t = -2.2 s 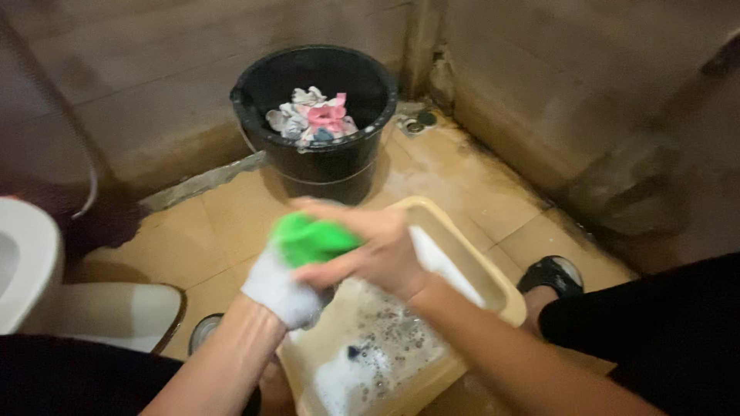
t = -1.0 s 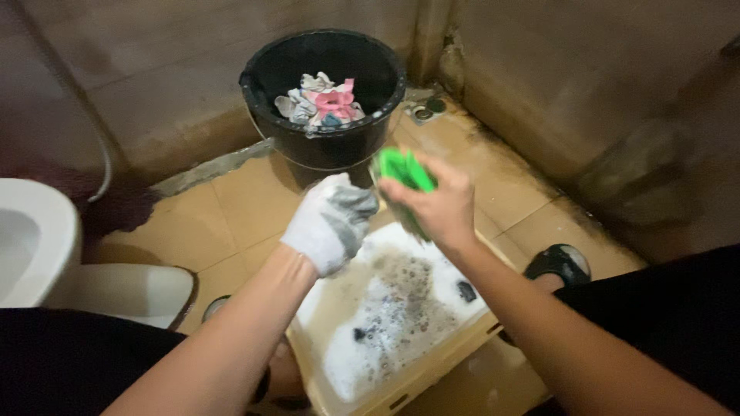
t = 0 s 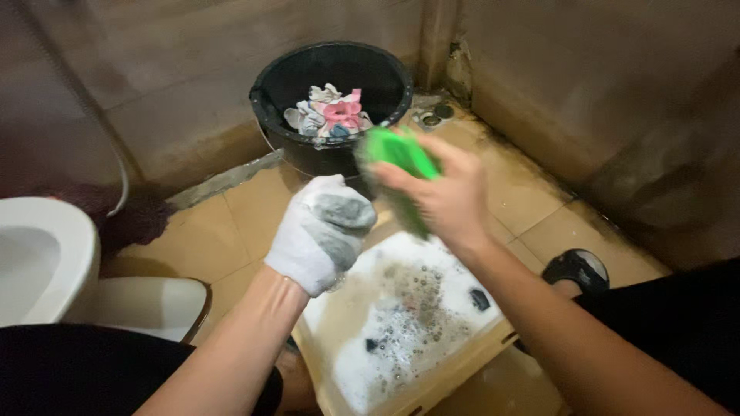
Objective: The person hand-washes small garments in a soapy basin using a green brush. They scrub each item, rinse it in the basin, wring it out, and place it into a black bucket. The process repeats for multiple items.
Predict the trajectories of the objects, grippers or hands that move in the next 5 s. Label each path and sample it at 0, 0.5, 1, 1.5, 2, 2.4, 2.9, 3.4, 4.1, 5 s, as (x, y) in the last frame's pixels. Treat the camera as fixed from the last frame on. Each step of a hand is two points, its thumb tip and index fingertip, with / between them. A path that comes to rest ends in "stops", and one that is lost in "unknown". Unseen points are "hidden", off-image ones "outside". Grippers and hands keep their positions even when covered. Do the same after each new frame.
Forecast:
green scrub brush: (399, 168) (399, 141) (326, 187) (354, 194) (401, 175) (341, 223) (290, 219) (291, 259) (436, 180) (403, 209)
white sock with grey heel and toe: (320, 233) (310, 216) (281, 249) (289, 254) (288, 249) (265, 259) (303, 294) (334, 201) (321, 243) (340, 264)
left hand: (337, 176)/(332, 192) (359, 184)/(357, 185) (371, 208)/(368, 204) (351, 228)/(350, 231) (344, 228)/(346, 223) (342, 223)/(342, 217) (341, 206)/(363, 210) (375, 237)/(377, 231) (381, 229)/(387, 215) (367, 262)/(384, 253)
right hand: (373, 180)/(386, 147) (383, 149)/(402, 120) (323, 217)/(330, 158) (344, 220)/(353, 165) (368, 197)/(380, 149) (328, 258)/(332, 197) (310, 245)/(321, 178) (332, 258)/(338, 191) (422, 185)/(435, 167) (380, 226)/(387, 208)

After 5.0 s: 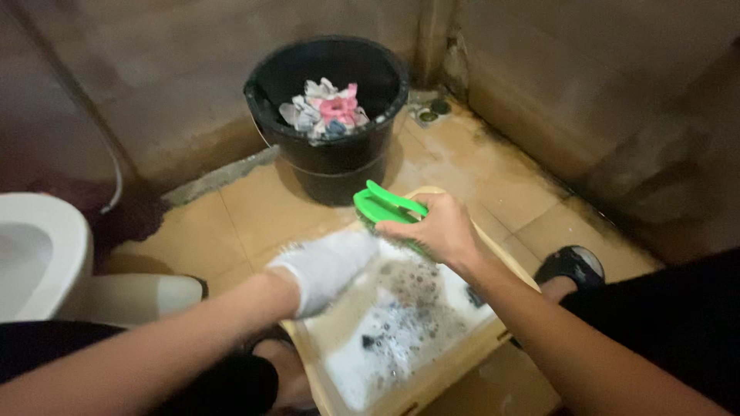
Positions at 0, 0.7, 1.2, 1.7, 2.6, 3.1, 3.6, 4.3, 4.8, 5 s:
green scrub brush: (388, 209) (273, 290) (311, 231) (281, 218) (279, 218) (292, 252) (334, 226) (394, 188) (377, 219) (397, 219)
white sock with grey heel and toe: (326, 266) (361, 220) (276, 295) (289, 284) (263, 275) (238, 276) (251, 256) (294, 243) (334, 259) (362, 259)
left hand: (353, 263)/(370, 253) (358, 262)/(371, 247) (308, 229)/(335, 217) (319, 204)/(332, 200) (312, 189)/(322, 217) (308, 222)/(315, 258) (318, 246)/(314, 228) (321, 216)/(322, 212) (354, 255)/(363, 265) (341, 243)/(360, 259)
right hand: (364, 228)/(372, 208) (310, 276)/(312, 224) (319, 270)/(328, 214) (295, 252)/(307, 195) (312, 251)/(329, 182) (307, 291)/(314, 224) (326, 246)/(338, 197) (370, 212)/(383, 180) (357, 257)/(362, 258) (377, 240)/(377, 247)

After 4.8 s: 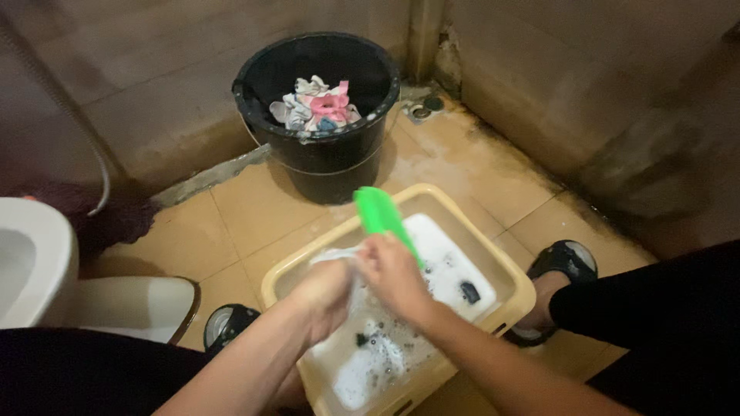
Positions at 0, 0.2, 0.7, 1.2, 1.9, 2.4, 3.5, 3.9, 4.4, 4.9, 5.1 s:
green scrub brush: (383, 220) (403, 219) (411, 194) (439, 211) (443, 224) (438, 261) (420, 297) stops
white sock with grey heel and toe: (339, 259) (367, 259) (324, 238) (329, 227) (311, 113) stops
white sock with blue and orange print: hidden hidden hidden hidden hidden hidden (396, 257) (393, 244) (402, 256) (389, 262) (381, 270)
left hand: (360, 255)/(369, 265) (348, 244)/(366, 260) (337, 224)/(328, 212) (335, 196)/(345, 212) (365, 134)/(358, 129) (378, 296)/(391, 268) (394, 241)/(396, 254) (380, 224)/(388, 236) (381, 217)/(391, 232) (384, 257)/(378, 254) (366, 248)/(370, 249)
right hand: (363, 258)/(368, 258) (383, 240)/(383, 248) (415, 205)/(407, 188) (443, 212)/(438, 198) (435, 253)/(439, 243) (397, 285)/(423, 272) (400, 238)/(386, 247) (401, 208)/(389, 217) (417, 222)/(402, 238) (395, 251)/(390, 249) (398, 257)/(389, 257)

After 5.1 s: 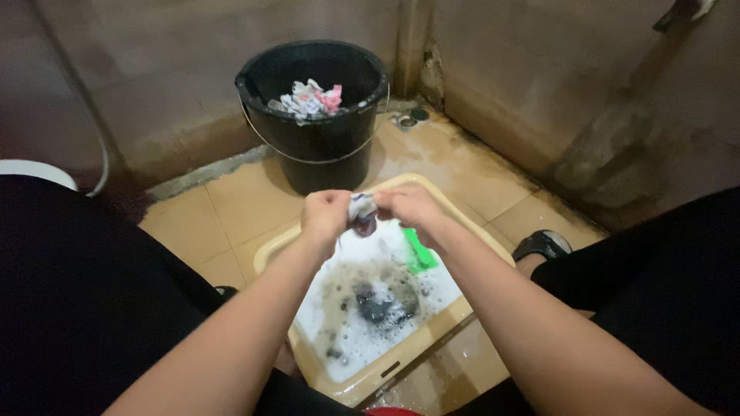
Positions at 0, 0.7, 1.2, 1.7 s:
white sock with blue and orange print: (363, 213) (374, 200) (373, 176) (333, 176)
left hand: (350, 191)/(354, 196) (357, 165)/(374, 177) (363, 159)/(378, 164) (355, 175)/(361, 170)
right hand: (378, 200)/(370, 202) (389, 190)/(378, 188) (370, 184)/(377, 181) (337, 194)/(338, 195)

